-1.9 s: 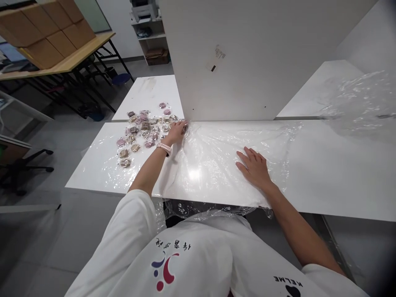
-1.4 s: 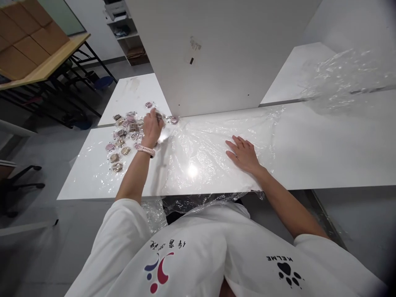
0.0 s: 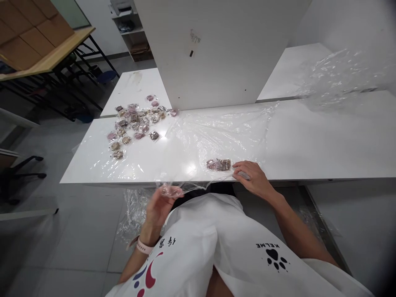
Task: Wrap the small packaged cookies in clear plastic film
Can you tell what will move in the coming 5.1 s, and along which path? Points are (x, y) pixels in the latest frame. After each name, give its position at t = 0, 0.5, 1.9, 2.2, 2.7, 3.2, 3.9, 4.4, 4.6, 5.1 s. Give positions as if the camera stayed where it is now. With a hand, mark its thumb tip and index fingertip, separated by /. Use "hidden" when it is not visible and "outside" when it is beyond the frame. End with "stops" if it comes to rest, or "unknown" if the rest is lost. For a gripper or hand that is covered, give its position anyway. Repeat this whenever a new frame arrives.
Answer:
clear plastic film sheet: (215, 148) (215, 141) (216, 139) (216, 140) (217, 138) (217, 139) (219, 141) (234, 138) (236, 139) (238, 139)
bunch of pink and brown packaged cookies: (218, 165) (218, 165) (215, 157) (218, 156) (216, 152) (213, 150) hidden hidden hidden hidden
left hand: (159, 184)/(173, 189) (216, 195)/(215, 180) (190, 152)/(188, 150) (208, 167)/(212, 157) (207, 148)/(203, 149) (206, 151)/(206, 150) (195, 156)/(199, 160) (213, 141)/(213, 133) (219, 145)/(217, 134) (225, 159)/(225, 143)
right hand: (235, 173)/(235, 176) (229, 160)/(231, 164) (223, 152)/(227, 152) (225, 158)/(226, 155) (226, 145)/(233, 154) (221, 150)/(218, 150) (208, 153)/(202, 146) (210, 153)/(203, 148) (221, 151)/(214, 149) (300, 149)/(297, 152)

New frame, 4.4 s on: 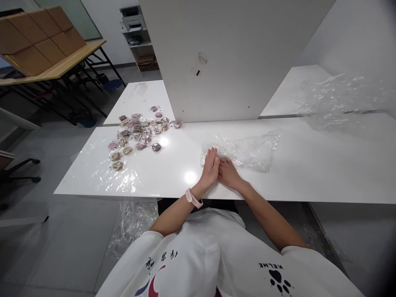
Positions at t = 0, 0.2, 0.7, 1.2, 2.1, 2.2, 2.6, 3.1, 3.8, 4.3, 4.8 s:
clear plastic film sheet: (237, 152) (239, 153) (242, 153) (236, 157) (220, 162) (218, 158) (215, 156) (217, 154) (212, 160) (203, 152) (296, 97)
left hand: (217, 157)/(217, 148) (223, 161)/(221, 149) (229, 176)/(229, 158) (227, 175)/(228, 162) (214, 172)/(218, 169) (215, 173)/(219, 168) (213, 169)/(217, 163) (213, 160)/(208, 165) (208, 169)/(208, 164) (199, 147)/(195, 144) (202, 154)/(203, 149)
right hand: (214, 169)/(206, 162) (225, 168)/(218, 165) (307, 170)/(303, 172) (225, 160)/(222, 159) (221, 162)/(215, 152) unknown

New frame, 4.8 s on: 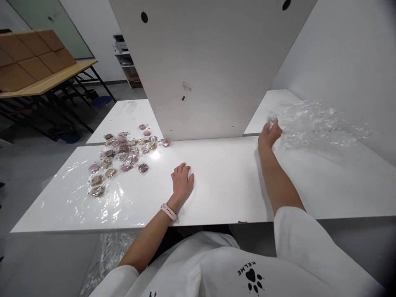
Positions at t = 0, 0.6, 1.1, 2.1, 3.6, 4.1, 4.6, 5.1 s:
clear plastic film sheet: (272, 120) (251, 136) (251, 136) (251, 136) (251, 136) hidden hidden hidden
clear plastic film sheet: hidden hidden (338, 104) (193, 196) (200, 186) (200, 186) (200, 186) (208, 182)
dark brown packaged cookie: hidden hidden hidden hidden (140, 178) (137, 181) (217, 203) (216, 199)
left hand: (191, 175)/(191, 169) (191, 175)/(192, 169) (194, 176)/(192, 166) (155, 166)/(159, 164) (130, 185)/(134, 178) (135, 185)/(138, 176) (218, 217)/(223, 200) (179, 220)/(180, 220)
right hand: (265, 127)/(269, 121) (275, 133)/(276, 127) (344, 74)/(342, 51) (232, 187)/(230, 164) (217, 181)/(214, 172) (212, 215)/(206, 197) (223, 222)/(223, 206) (237, 220)/(232, 219)

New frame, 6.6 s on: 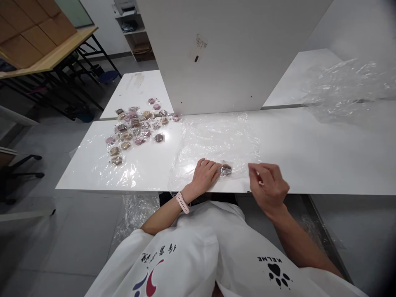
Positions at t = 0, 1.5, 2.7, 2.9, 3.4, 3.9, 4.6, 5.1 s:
clear plastic film sheet: (217, 150) (216, 140) (218, 153) (219, 154) (213, 151) (212, 152) (228, 151) (211, 144)
tan packaged cookie: hidden (214, 152) hidden hidden (206, 152) (204, 150) hidden hidden
dark brown packaged cookie: (226, 170) (223, 152) (221, 162) (221, 161) (218, 152) (218, 153) (218, 154) hidden
left hand: (220, 172)/(222, 168) (207, 159)/(215, 152) (209, 167)/(215, 160) (210, 166)/(215, 160) (201, 153)/(201, 152) (179, 162)/(177, 160) (216, 158)/(217, 146) (213, 162)/(216, 155)
right hand: (251, 171)/(244, 165) (230, 162)/(225, 153) (247, 168)/(252, 166) (276, 149)/(280, 158) (225, 152)/(226, 157) (208, 162)/(203, 153) (228, 171)/(223, 164) (211, 157)/(203, 148)

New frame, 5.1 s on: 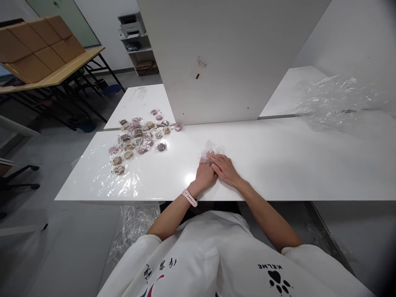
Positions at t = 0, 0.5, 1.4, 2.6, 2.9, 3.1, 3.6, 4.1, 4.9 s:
clear plastic film sheet: (212, 153) (211, 157) (248, 143) (267, 119) (267, 119) (267, 119) (267, 119) (267, 119) hidden
clear plastic film sheet: hidden hidden hidden (283, 140) (241, 164) (227, 169) (232, 165) (232, 181) (218, 146)
left hand: (216, 171)/(218, 163) (207, 167)/(212, 157) (198, 145)/(198, 142) (203, 142)/(205, 146) (201, 168)/(200, 160) (202, 171)/(202, 170) (186, 165)/(185, 157) (189, 155)/(187, 159) (187, 130)/(187, 121)
right hand: (214, 165)/(206, 157) (217, 167)/(210, 160) (251, 145)/(250, 139) (230, 159)/(228, 163) (184, 207)/(182, 204) (218, 176)/(214, 173) (279, 155)/(277, 146) (297, 159)/(302, 154) (253, 119)/(259, 106)

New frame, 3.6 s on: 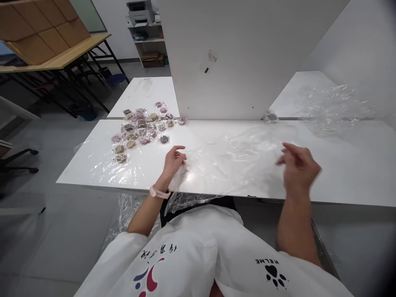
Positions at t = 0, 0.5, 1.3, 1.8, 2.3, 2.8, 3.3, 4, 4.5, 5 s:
clear plastic film sheet: (232, 161) (231, 176) (220, 142) (220, 154) (220, 154) (220, 154) (220, 154) (220, 154) (220, 154) (225, 154)
dark brown packaged cookie: (164, 139) (164, 139) (164, 139) (165, 140) (168, 142) (222, 163) (224, 172) (221, 172) (209, 172) (209, 171)
pink packaged cookie: hidden hidden hidden hidden hidden (225, 160) (226, 167) (226, 168) (229, 174) (228, 174)
left hand: (188, 157)/(187, 150) (191, 148)/(189, 152) (191, 124)/(191, 115) (170, 144)/(164, 136) (170, 146)/(168, 139) (220, 168)/(223, 158) (195, 198)/(202, 180) (218, 179)/(225, 173) (210, 180)/(214, 170) (190, 185)/(193, 187)
right hand: (280, 153)/(278, 144) (296, 160)/(300, 155) (257, 118)/(264, 105) (223, 152)/(219, 144) (226, 151)/(222, 143) (255, 169)/(258, 162) (241, 180)/(239, 174) (228, 171)/(221, 163) (233, 180)/(227, 173) (230, 194)/(229, 190)

